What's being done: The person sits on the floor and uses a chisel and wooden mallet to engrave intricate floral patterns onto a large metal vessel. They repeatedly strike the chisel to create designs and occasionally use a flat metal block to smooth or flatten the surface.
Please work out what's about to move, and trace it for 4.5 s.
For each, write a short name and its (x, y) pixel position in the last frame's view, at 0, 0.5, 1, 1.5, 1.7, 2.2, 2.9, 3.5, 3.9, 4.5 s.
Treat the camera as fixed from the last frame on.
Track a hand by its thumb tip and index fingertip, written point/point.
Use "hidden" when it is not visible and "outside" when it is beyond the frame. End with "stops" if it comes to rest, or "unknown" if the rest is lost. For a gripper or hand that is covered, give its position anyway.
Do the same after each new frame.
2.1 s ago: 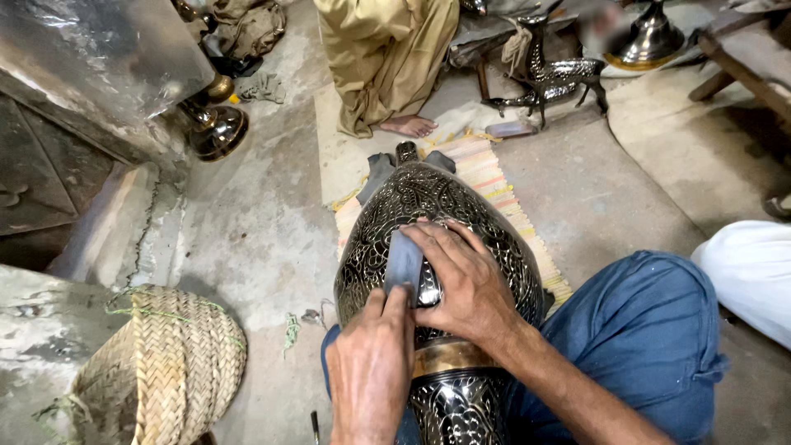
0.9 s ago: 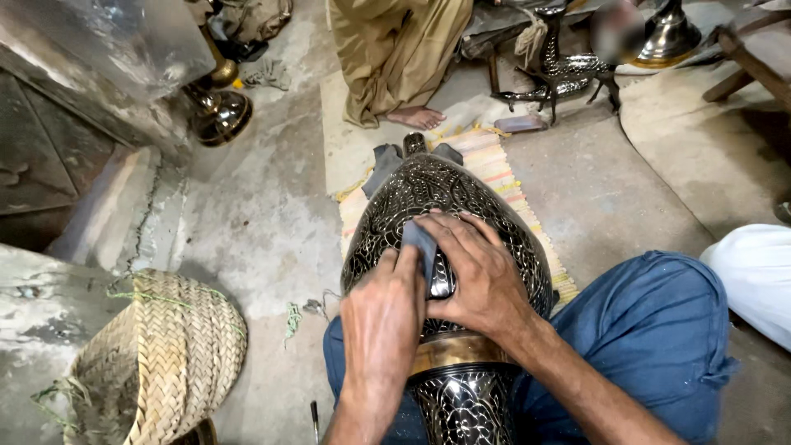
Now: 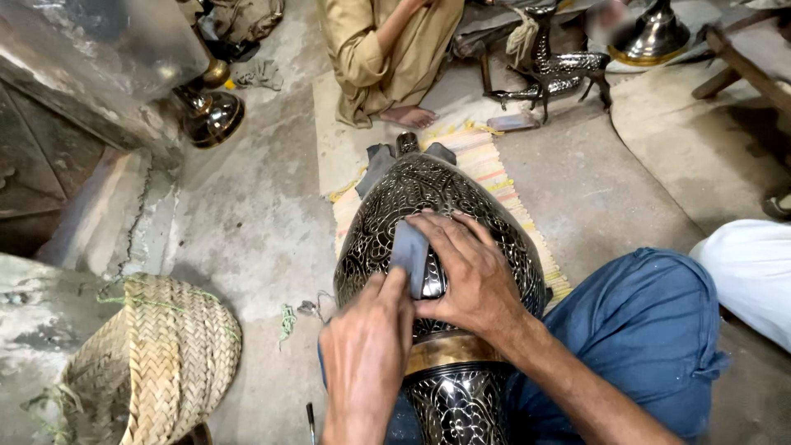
small steel chisel: hidden hidden hidden hidden hidden hidden hidden (392, 314) (465, 352) (461, 351)
left hand: (404, 290)/(397, 273) (410, 288)/(400, 275) (407, 282)/(399, 262) (410, 289)/(402, 259) (406, 285)/(399, 266) (406, 300)/(397, 264) (410, 292)/(399, 273) (387, 341)/(380, 317) (459, 358)/(466, 350) (459, 359)/(462, 350)
right hand: (404, 306)/(414, 215) (406, 303)/(416, 216) (402, 309)/(418, 217) (403, 310)/(416, 216) (401, 308)/(416, 218) (403, 313)/(414, 220) (400, 312)/(417, 218) (416, 314)/(439, 221) (479, 348)/(468, 330) (476, 350)/(463, 341)

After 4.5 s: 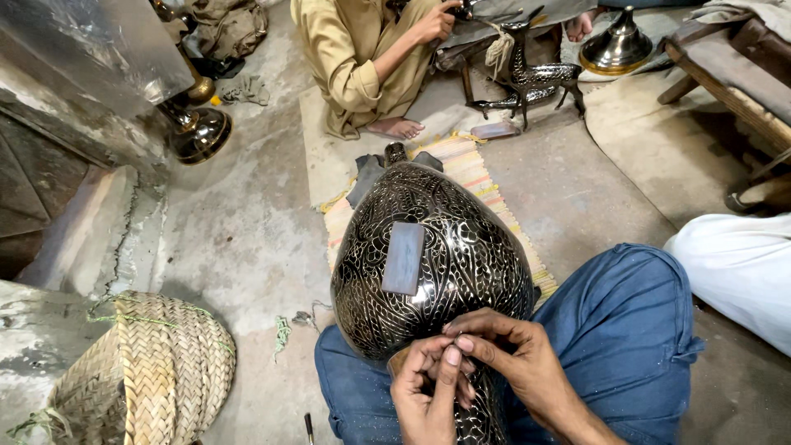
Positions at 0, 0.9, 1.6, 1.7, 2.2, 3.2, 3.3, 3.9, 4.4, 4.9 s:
flat grey rectangular sharpening block: (403, 258) (403, 258) (403, 258) (403, 258) (402, 255) (401, 252) (403, 252) (404, 242) stops
left hand: (452, 351)/(455, 343) (452, 356)/(448, 342) (445, 357)/(444, 344) (440, 349)/(447, 332) (379, 293)/(383, 265) (371, 300)/(388, 257) (373, 296)/(389, 255) (382, 301)/(387, 261) (388, 283)/(395, 243) (386, 284)/(393, 247)
right hand: (468, 341)/(455, 333) (468, 339)/(452, 332) (466, 338)/(453, 331) (463, 335)/(451, 325) (389, 294)/(411, 210) (394, 291)/(412, 210) (394, 289)/(415, 211) (403, 283)/(415, 200) stops

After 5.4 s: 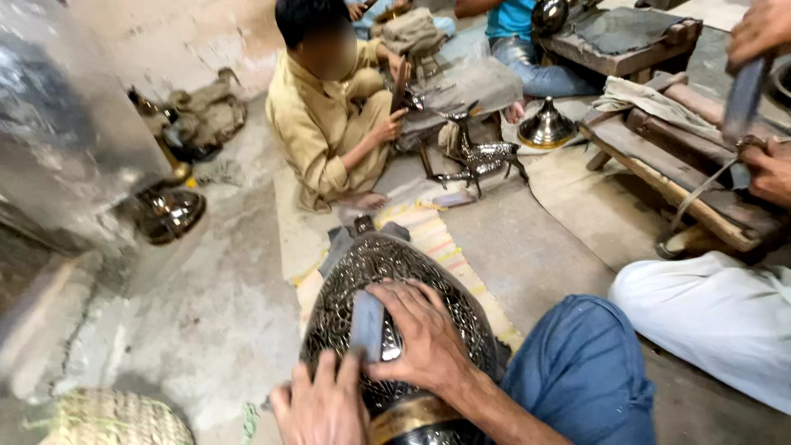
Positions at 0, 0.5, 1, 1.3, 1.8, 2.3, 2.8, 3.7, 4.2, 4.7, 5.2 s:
left hand: (350, 381)/(354, 336) (347, 365)/(351, 336) (345, 365)/(352, 332) (339, 365)/(349, 340) (339, 372)/(348, 341) (337, 374)/(344, 341) (342, 375)/(347, 335) (343, 368)/(349, 329) (343, 351)/(343, 338) (339, 362)/(345, 331) (340, 367)/(346, 332)

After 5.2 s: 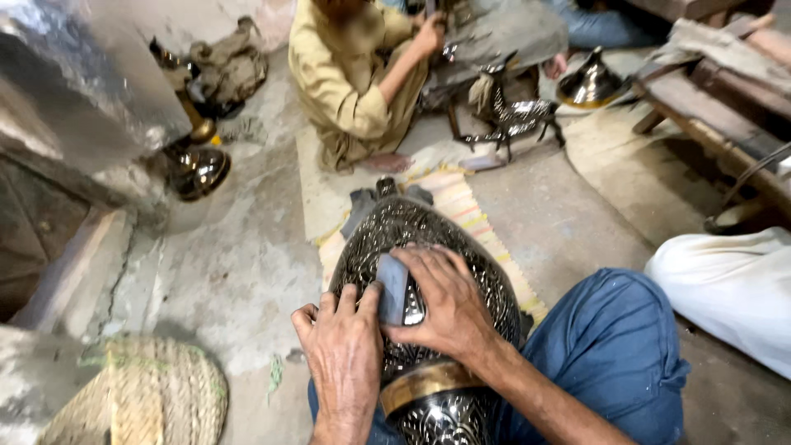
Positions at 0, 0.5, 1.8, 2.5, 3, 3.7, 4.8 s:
left hand: (360, 324)/(367, 290) (366, 325)/(370, 288) (364, 327)/(366, 293) (371, 330)/(371, 295) (372, 337)/(371, 296) (371, 332)/(366, 294) (369, 303)/(368, 270)

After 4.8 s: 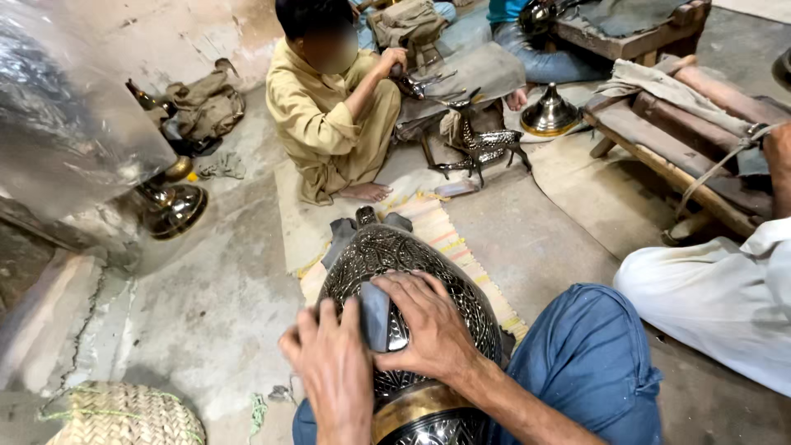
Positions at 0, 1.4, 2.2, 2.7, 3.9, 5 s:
left hand: (349, 334)/(348, 301) (356, 353)/(351, 314) (352, 350)/(350, 316) (357, 326)/(354, 296) (358, 353)/(354, 329) (351, 335)/(345, 325)

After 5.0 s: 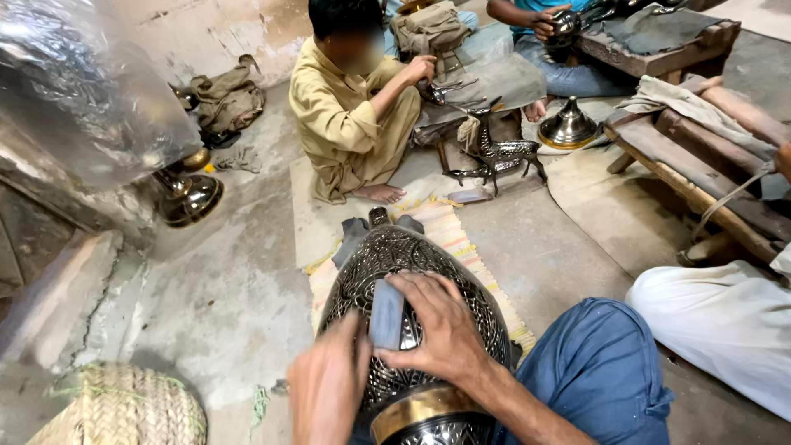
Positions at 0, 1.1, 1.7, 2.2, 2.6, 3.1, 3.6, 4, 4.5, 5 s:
left hand: (365, 331)/(359, 322) (385, 333)/(375, 313) (383, 342)/(374, 322) (377, 327)/(368, 309) (380, 327)/(368, 313) (376, 326)/(365, 307) (378, 332)/(369, 322) (382, 323)/(373, 302) (381, 349)/(370, 314) (380, 341)/(371, 312)

